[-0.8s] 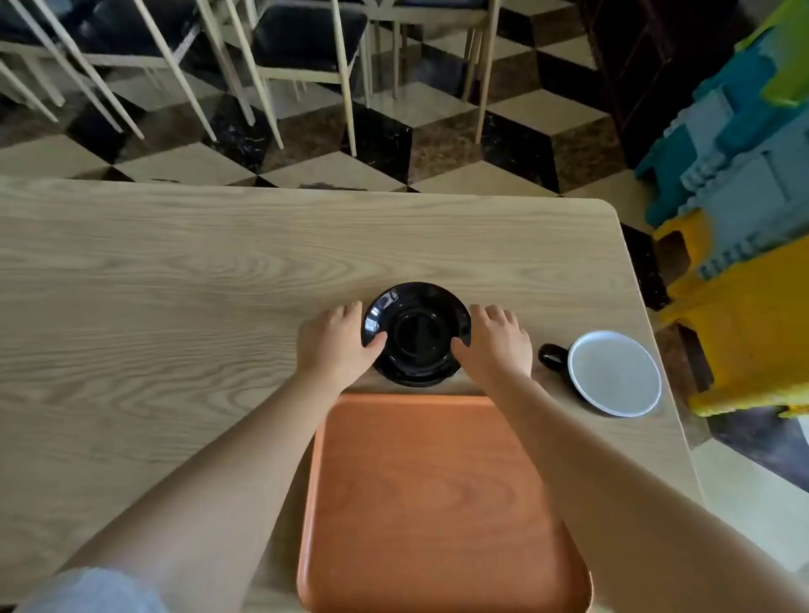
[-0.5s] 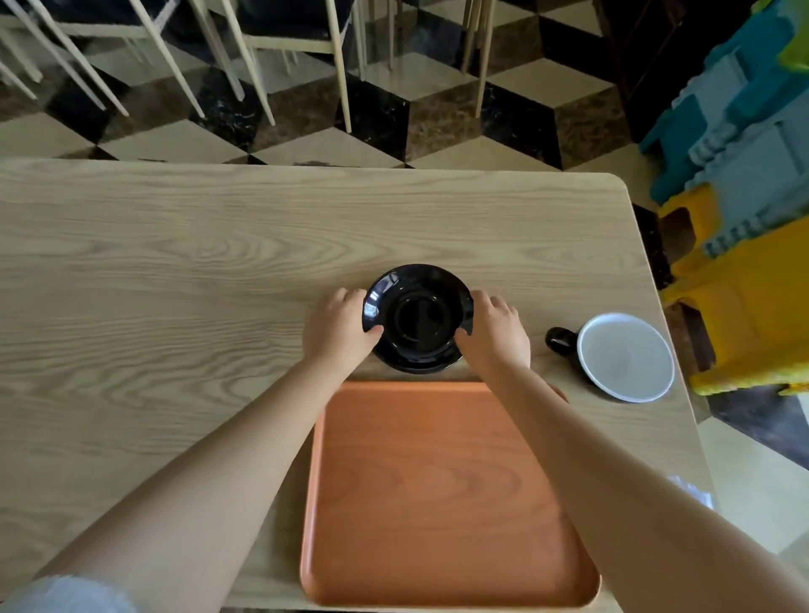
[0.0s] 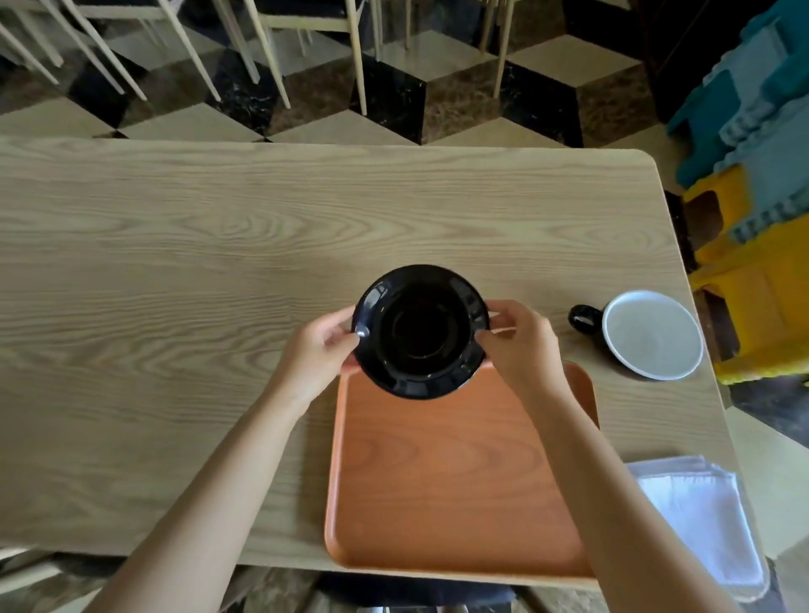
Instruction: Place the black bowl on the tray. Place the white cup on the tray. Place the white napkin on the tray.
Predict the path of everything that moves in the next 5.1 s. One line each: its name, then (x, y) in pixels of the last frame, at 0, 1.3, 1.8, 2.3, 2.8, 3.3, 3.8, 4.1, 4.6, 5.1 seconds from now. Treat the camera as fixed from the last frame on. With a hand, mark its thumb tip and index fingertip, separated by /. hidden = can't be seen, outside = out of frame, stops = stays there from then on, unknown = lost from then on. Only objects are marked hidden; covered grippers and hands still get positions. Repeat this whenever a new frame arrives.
black shallow bowl: (421, 331) (400, 415) (393, 416) stops
white cup with black handle: (651, 335) (651, 335) (651, 335) (654, 338) (610, 354) (554, 399) (554, 391) stops
folded white napkin: (698, 525) (698, 525) (698, 525) (698, 525) (698, 525) (698, 525) (698, 525) (698, 525) (698, 525) (710, 538)
left hand: (355, 335)/(363, 299) (347, 401)/(343, 378) (609, 345)/(602, 300) (612, 339)/(592, 334) (552, 348)/(549, 327) (506, 395)/(517, 379) (508, 382)/(509, 365) (497, 378)/(486, 352) (638, 605)/(643, 550) (665, 571)/(667, 529)
right hand: (481, 331)/(475, 305) (476, 415)/(473, 391) (694, 352)/(716, 305) (697, 358)/(687, 312) (669, 367)/(648, 312) (609, 410)/(575, 359) (605, 399)/(581, 353) (618, 410)/(608, 367) (711, 547)/(730, 492) (749, 541)/(740, 535)

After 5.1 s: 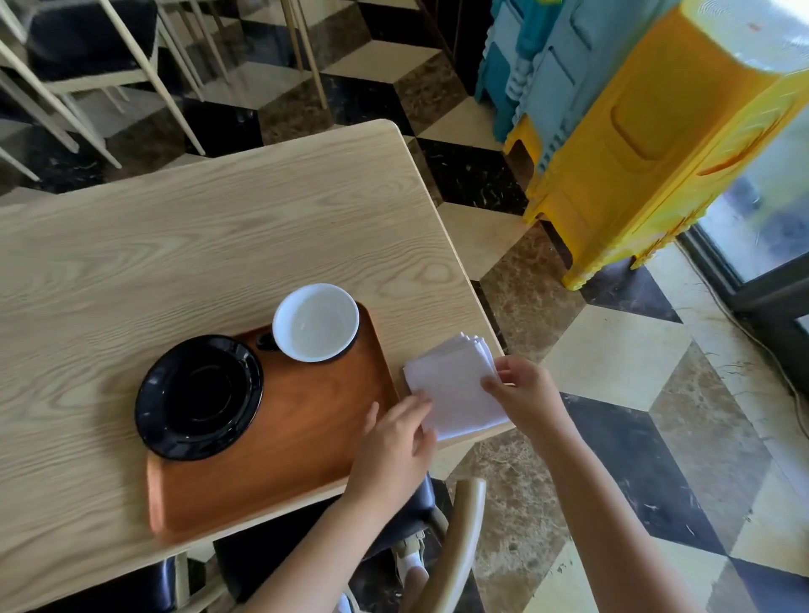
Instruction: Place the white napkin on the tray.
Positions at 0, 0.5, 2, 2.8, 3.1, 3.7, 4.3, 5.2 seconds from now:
white cup with black handle: (315, 322) (315, 322) (315, 322) (315, 322) (315, 322) (315, 322) (323, 324) (303, 343)
folded white napkin: (455, 387) (399, 393) (340, 425) stops
left hand: (432, 426)/(434, 395) (351, 404)/(357, 392) (292, 471)/(294, 423) (179, 534)/(185, 482) (176, 549)/(182, 492) (199, 397)/(202, 369) (282, 334)/(282, 308) (249, 357)/(234, 326)
right hand: (485, 379)/(479, 377) (433, 387)/(423, 372) (330, 446)/(327, 408) (268, 486)/(248, 445) (264, 499)/(246, 459) (286, 353)/(295, 340) (357, 310)/(345, 296) (339, 340)/(331, 320)

